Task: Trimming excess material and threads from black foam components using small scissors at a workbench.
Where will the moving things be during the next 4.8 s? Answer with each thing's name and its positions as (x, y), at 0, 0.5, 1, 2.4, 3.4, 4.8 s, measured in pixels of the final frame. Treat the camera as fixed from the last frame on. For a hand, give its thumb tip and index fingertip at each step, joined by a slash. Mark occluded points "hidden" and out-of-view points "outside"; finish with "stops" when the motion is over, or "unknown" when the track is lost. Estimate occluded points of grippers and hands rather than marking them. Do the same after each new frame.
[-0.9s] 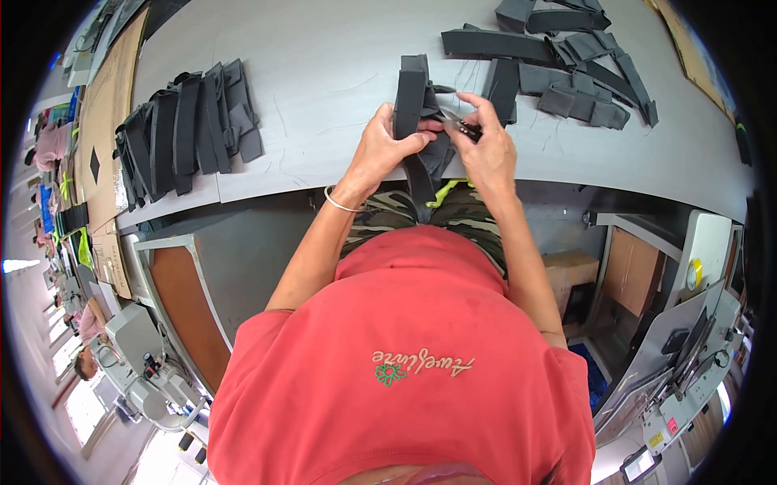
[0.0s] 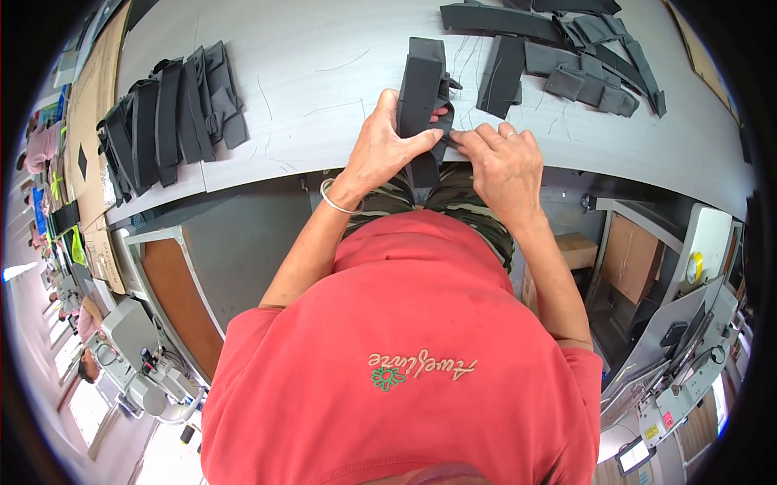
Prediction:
black fabric-covered foam strip: (424, 103) (422, 107) (411, 107) (404, 109) (173, 90) hidden
small thread snips with neon yellow ribbon: (454, 143) (451, 146) (465, 151) hidden (467, 128) (550, 81)
black fabric-covered foam strip: (498, 21) (498, 21) (498, 21) (498, 21) (498, 21) (548, 30)
left hand: (436, 133)/(413, 111) (440, 132)/(419, 109) (429, 129)/(415, 104) (415, 130)/(412, 103) (182, 99)/(155, 77) (503, 44)/(515, 13)
right hand: (469, 149)/(460, 137) (462, 157)/(460, 146) (468, 153)/(468, 142) (435, 138)/(436, 134) (463, 133)/(463, 119) (541, 80)/(551, 65)

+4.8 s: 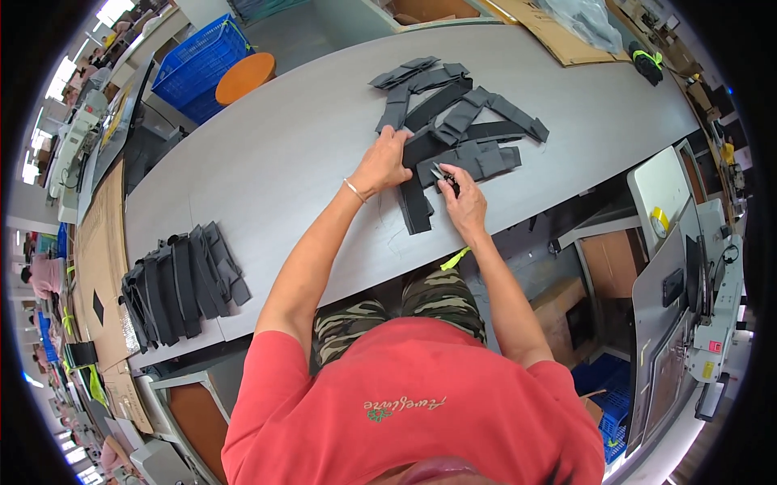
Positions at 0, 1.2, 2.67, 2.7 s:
small thread snips with neon yellow ribbon: (447, 179) hidden (366, 248) (366, 248)
black fabric-covered foam strip: (421, 145) (343, 222) (322, 235) (323, 235)
left hand: (404, 171)/(403, 141) (339, 237)/(350, 208) (319, 230)/(332, 214) (319, 230)/(332, 214)
right hand: (440, 182)/(443, 167) (368, 176)/(364, 170) (374, 252)/(363, 241) (373, 252)/(362, 241)

